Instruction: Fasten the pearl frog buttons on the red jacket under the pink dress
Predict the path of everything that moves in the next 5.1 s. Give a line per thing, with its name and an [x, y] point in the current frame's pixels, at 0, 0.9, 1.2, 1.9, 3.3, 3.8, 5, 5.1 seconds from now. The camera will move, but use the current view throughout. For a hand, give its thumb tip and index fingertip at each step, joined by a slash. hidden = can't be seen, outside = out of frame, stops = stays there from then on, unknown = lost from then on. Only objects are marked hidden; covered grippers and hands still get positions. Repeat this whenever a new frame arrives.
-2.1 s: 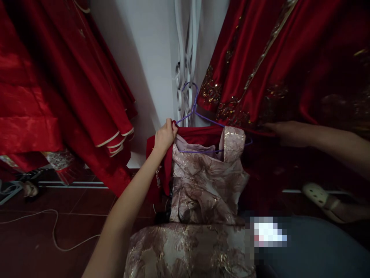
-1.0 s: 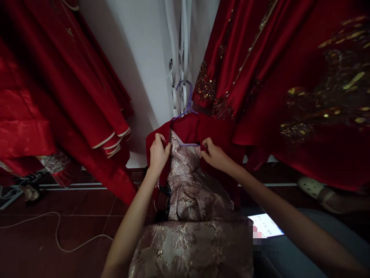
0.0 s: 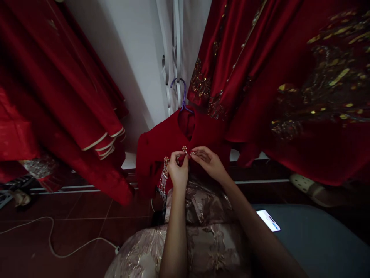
red jacket with pearl frog buttons: [180, 147] [180, 148] [181, 148] [181, 147] [183, 150] [190, 150] [185, 154] [184, 154]
left hand: [188, 155]/[185, 153] [188, 159]/[188, 155] [187, 159]/[188, 156] [185, 160]/[188, 157] [194, 173]/[195, 167] [195, 178]/[194, 160] [179, 171]/[182, 168] [177, 173]/[181, 169]
right hand: [195, 157]/[194, 151] [192, 157]/[190, 151] [191, 157]/[190, 151] [190, 158]/[188, 151] [214, 167]/[216, 165] unknown

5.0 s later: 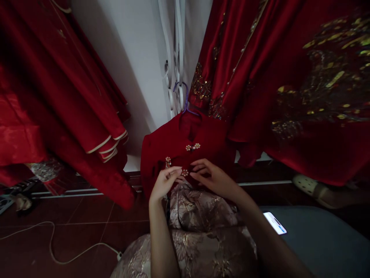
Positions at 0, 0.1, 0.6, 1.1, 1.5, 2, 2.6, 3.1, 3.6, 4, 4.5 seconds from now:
left hand: [182, 172]/[184, 170] [181, 174]/[184, 171] [176, 166]/[182, 168] [181, 172]/[182, 168] [185, 170]/[188, 168] [186, 169]/[187, 168] [187, 171]/[188, 169] [173, 164]/[168, 162] [166, 163]/[165, 162] [169, 164]/[166, 160] [171, 165]/[170, 159]
right hand: [194, 175]/[192, 168] [186, 179]/[190, 168] [184, 175]/[187, 171] [186, 173]/[189, 165] [187, 172]/[187, 164] [189, 174]/[185, 166] [190, 171]/[189, 165] [190, 170]/[192, 168] [184, 166]/[187, 164] [180, 163]/[183, 162] [177, 161]/[178, 159]

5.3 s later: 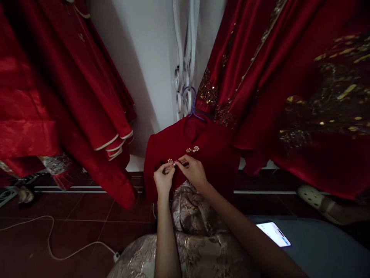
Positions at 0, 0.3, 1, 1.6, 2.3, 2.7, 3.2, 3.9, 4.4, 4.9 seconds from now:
left hand: [174, 167]/[173, 164] [170, 168]/[170, 164] [169, 178]/[159, 163] [172, 180]/[166, 165] [168, 181]/[168, 174] [187, 183]/[188, 181] [186, 182]/[189, 180] [187, 179]/[187, 176] [187, 179]/[188, 175] [181, 181]/[183, 176]
right hand: [178, 163]/[178, 162] [190, 167]/[187, 167] [198, 189]/[196, 185] [196, 189]/[196, 185] [195, 189]/[196, 186] [200, 185]/[200, 183] [210, 162]/[211, 162] [192, 174]/[192, 173] [191, 175]/[190, 173] [195, 177]/[190, 174]

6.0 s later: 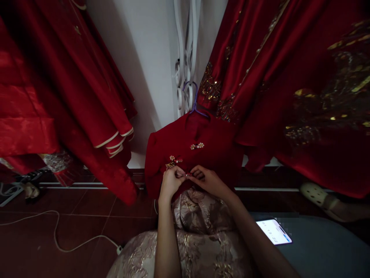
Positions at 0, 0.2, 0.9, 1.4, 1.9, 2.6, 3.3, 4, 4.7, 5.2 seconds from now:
red jacket with pearl frog buttons: [193, 154] [193, 154] [194, 154] [194, 155] [195, 154] [202, 157] [203, 159] [208, 161] [211, 134] [206, 136]
left hand: [187, 177]/[185, 175] [189, 177]/[186, 175] [179, 163]/[178, 162] [176, 162]/[177, 160] [177, 164]/[175, 162] [200, 148]/[196, 146] [198, 148]/[200, 150] [174, 142]/[176, 127] [149, 133]/[153, 125] [156, 137]/[158, 138]
right hand: [190, 179]/[191, 174] [191, 176]/[191, 174] [198, 183]/[196, 183] [198, 189]/[196, 189] [198, 190]/[196, 190] [212, 197]/[208, 196] [209, 195]/[207, 195] [192, 133]/[213, 129] [234, 127]/[236, 126] [234, 131]/[243, 131]

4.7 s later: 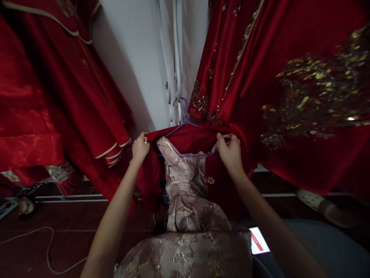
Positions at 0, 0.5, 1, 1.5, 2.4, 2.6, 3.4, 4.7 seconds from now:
red jacket with pearl frog buttons: [192, 144] [191, 144] [157, 186] stops
pink brocade dress: [190, 218] [190, 218] [194, 218] [197, 217] [197, 222] [196, 222] [197, 220] [196, 218]
left hand: [146, 143]/[149, 136] [152, 146]/[154, 146] [155, 167]/[156, 161] [158, 144]/[159, 149] [201, 165]/[202, 163] [199, 170]/[202, 167] [181, 155]/[184, 154] [163, 138]/[164, 139]
right hand: [218, 136]/[222, 134] [222, 138]/[230, 138] unknown

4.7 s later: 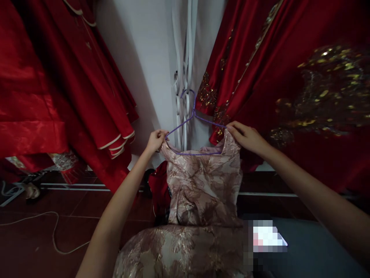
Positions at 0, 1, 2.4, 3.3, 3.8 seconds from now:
red jacket with pearl frog buttons: [160, 188] [156, 180] [159, 156] [185, 138] [193, 137]
left hand: [168, 132]/[169, 133] [153, 163]/[152, 165] [176, 120]/[180, 124] [171, 121]/[173, 128] [172, 125]/[170, 126]
right hand: [228, 129]/[227, 132] [229, 129]/[227, 133] [186, 140]/[183, 148] [236, 123]/[234, 121] [263, 152]/[259, 139]

